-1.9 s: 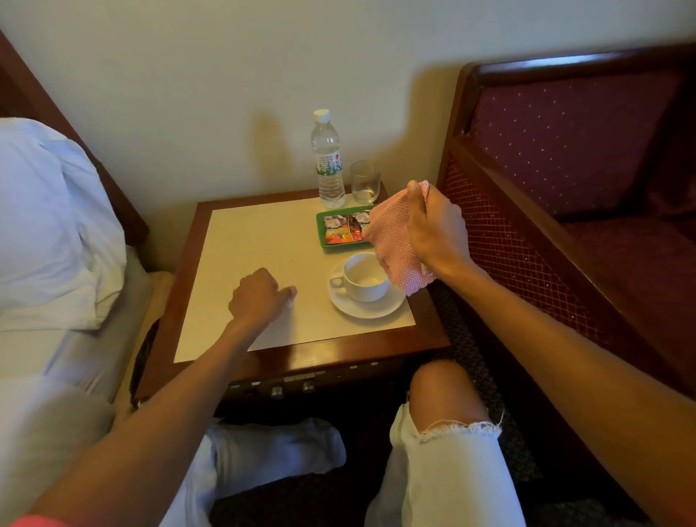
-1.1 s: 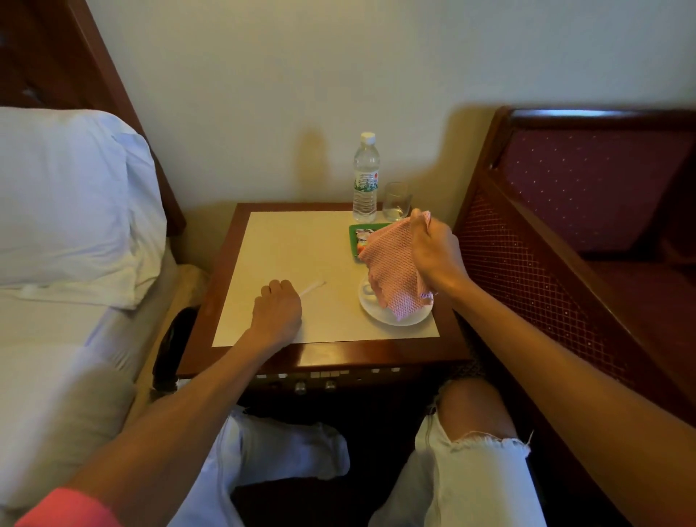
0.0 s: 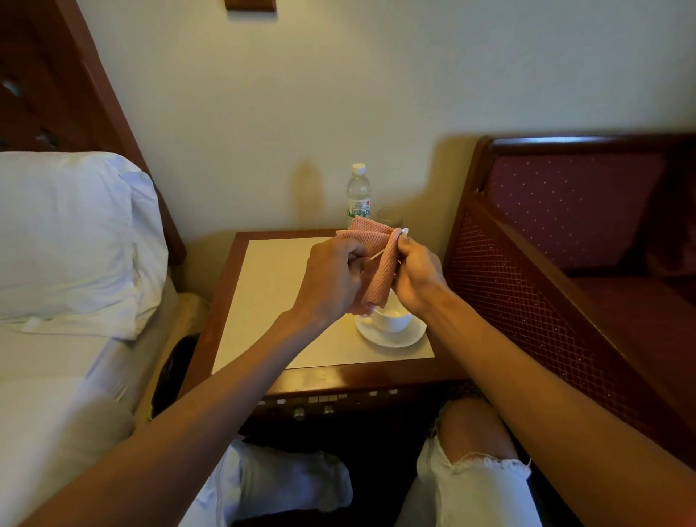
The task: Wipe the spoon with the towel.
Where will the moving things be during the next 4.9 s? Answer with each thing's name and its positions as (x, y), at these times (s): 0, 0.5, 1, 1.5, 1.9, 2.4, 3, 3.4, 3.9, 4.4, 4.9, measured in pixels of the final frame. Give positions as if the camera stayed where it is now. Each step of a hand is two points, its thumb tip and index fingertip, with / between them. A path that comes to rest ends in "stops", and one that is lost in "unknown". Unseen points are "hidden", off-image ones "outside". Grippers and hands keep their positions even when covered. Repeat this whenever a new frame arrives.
pink towel: (374, 261) (373, 270) (362, 307) (369, 310) (364, 277) (371, 257) (366, 307) (411, 324) (471, 339) (482, 328) (469, 317)
white plastic spoon: (380, 253) (394, 233) (364, 284) (332, 226) (357, 232) (373, 250) (366, 276) (350, 263) (381, 302) (408, 335) (407, 338)
left hand: (358, 260)/(368, 262) (362, 257)/(384, 250) (360, 239)/(355, 245) (316, 208)/(319, 211) (329, 226)/(331, 228) (353, 258)/(356, 263) (362, 227)/(355, 229) (341, 257)/(339, 259) (398, 294)/(397, 296) (397, 332)/(399, 333) (396, 335)/(398, 336)
right hand: (397, 236)/(382, 236) (390, 236)/(371, 239) (358, 256)/(357, 273) (362, 258)/(356, 275) (394, 241)/(377, 245) (397, 220)/(381, 228) (356, 251)/(352, 268) (377, 271)/(383, 288) (425, 296)/(426, 305) (464, 279)/(462, 286) (460, 264)/(455, 273)

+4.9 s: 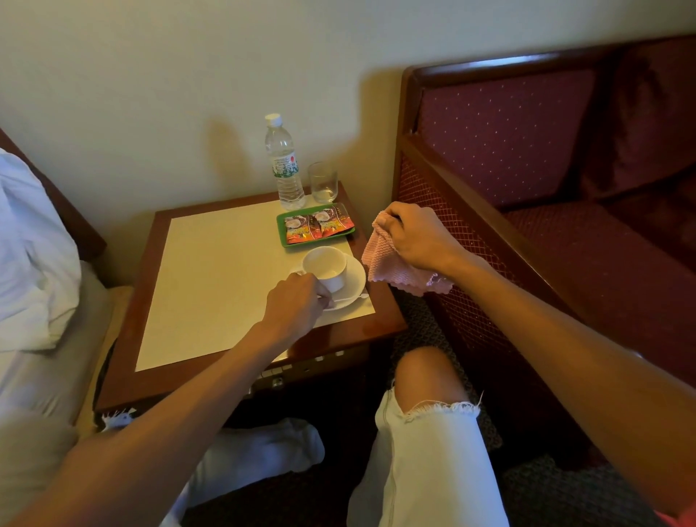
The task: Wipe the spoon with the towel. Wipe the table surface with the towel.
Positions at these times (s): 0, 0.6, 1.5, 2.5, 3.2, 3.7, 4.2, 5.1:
pink towel: (397, 267) (241, 255) (156, 273) (219, 211) (215, 215) (202, 237) (224, 248) (153, 307)
left hand: (331, 297)/(333, 298) (230, 243)/(236, 241) (181, 270)/(174, 252) (238, 207)/(237, 196) (234, 213)/(226, 200) (208, 239)/(215, 224) (232, 252)/(243, 236) (168, 326)/(174, 303)
right hand: (381, 212)/(379, 223) (254, 199)/(240, 214) (233, 249)/(234, 242) (242, 238)/(246, 231) (249, 257)/(252, 251) (252, 264)/(255, 259) (253, 265)/(257, 259) (244, 280)/(253, 260)

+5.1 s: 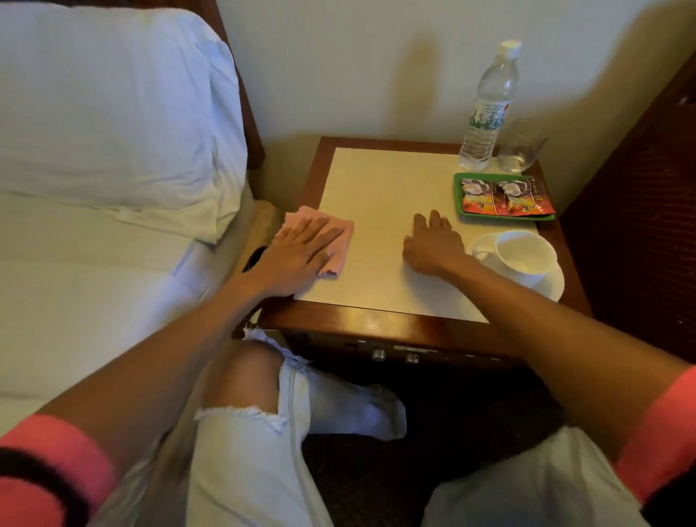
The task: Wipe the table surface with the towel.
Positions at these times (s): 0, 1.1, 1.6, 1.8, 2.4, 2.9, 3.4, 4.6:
pink towel: (318, 239) (387, 219) (324, 258) (324, 261) (345, 264) (406, 246) (394, 256) (348, 193)
left hand: (329, 263)/(333, 240) (420, 233)/(413, 208) (331, 275)/(344, 250) (336, 282)/(346, 258) (380, 290)/(364, 255) (442, 274)/(436, 241) (424, 280)/(428, 248) (376, 204)/(374, 187)
right hand: (410, 239)/(421, 218) (487, 225)/(487, 212) (398, 232)/(399, 220) (382, 257)/(391, 241) (398, 265)/(401, 249) (548, 229)/(534, 221) (610, 265)/(605, 267) (422, 220)/(425, 208)

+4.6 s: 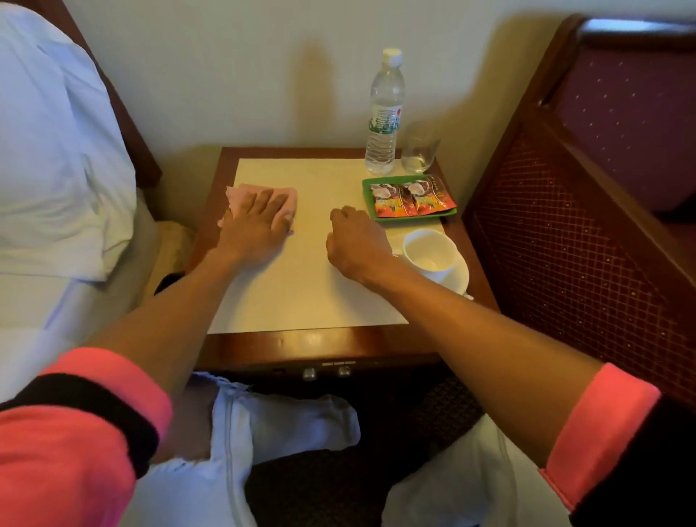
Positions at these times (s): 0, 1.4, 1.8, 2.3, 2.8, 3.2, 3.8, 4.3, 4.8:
pink towel: (259, 206) (264, 300) (264, 300) (264, 300) (264, 300) (264, 300) (264, 300) (264, 300) (298, 293)
plastic water bottle: (384, 113) (385, 110) (308, 105) (228, 107) (231, 108) stops
clear drinking glass: (419, 149) (419, 145) (368, 142) (283, 149) stops
green tray with sachets: (409, 198) (409, 198) (409, 198) (409, 198) (409, 198) (409, 198) (337, 201) (269, 197) (268, 198)
left hand: (284, 216)/(282, 199) (397, 151)/(376, 133) (326, 147)/(312, 133) (260, 144)/(245, 133) (258, 155)/(238, 144) (343, 166)/(331, 169) (298, 189)/(298, 205) (233, 189)/(232, 199) (326, 293)/(316, 275)
right hand: (332, 229)/(334, 216) (408, 158)/(443, 137) (353, 150)/(373, 132) (269, 159)/(290, 138) (283, 155)/(305, 132) (416, 161)/(431, 158) (367, 178)/(368, 190) (310, 173)/(321, 187) (442, 198)/(443, 211)

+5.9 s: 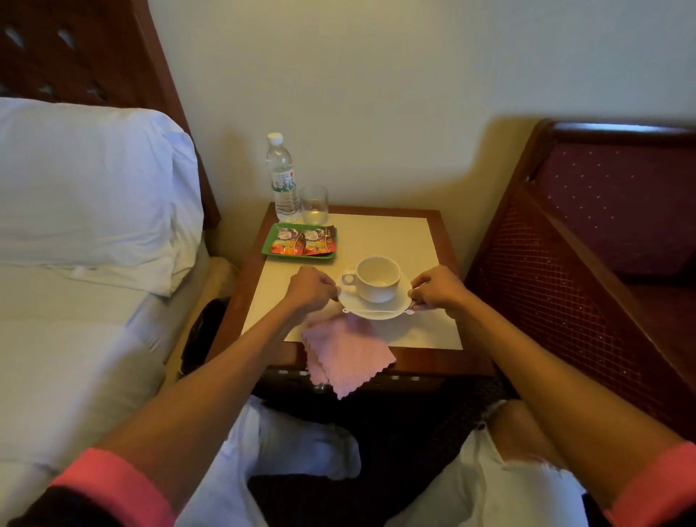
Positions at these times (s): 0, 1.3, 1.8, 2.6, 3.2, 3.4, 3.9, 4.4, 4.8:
pink towel: (346, 352) (354, 351) (389, 295) (428, 342) (412, 227) (374, 216) (409, 215) (378, 237) (396, 281)
white plastic spoon: (377, 312) (281, 314) stops
white cup: (376, 278) (278, 276) stops
white saucer: (376, 299) (276, 292) stops
left hand: (338, 290)/(337, 293) (361, 347)/(358, 321) (412, 300)/(400, 277) (446, 352)/(458, 325) (426, 228)/(421, 216) (392, 214)/(381, 208) (427, 214)/(413, 205) (396, 237)/(390, 225) (410, 284)/(414, 268)
right hand: (410, 296)/(410, 297) (406, 290)/(410, 282) (456, 293)/(454, 281) (468, 287)/(461, 288) (450, 237)/(449, 247) (448, 240)/(446, 249) (456, 242)/(448, 251) (451, 247)/(453, 252) (450, 261)/(460, 252)

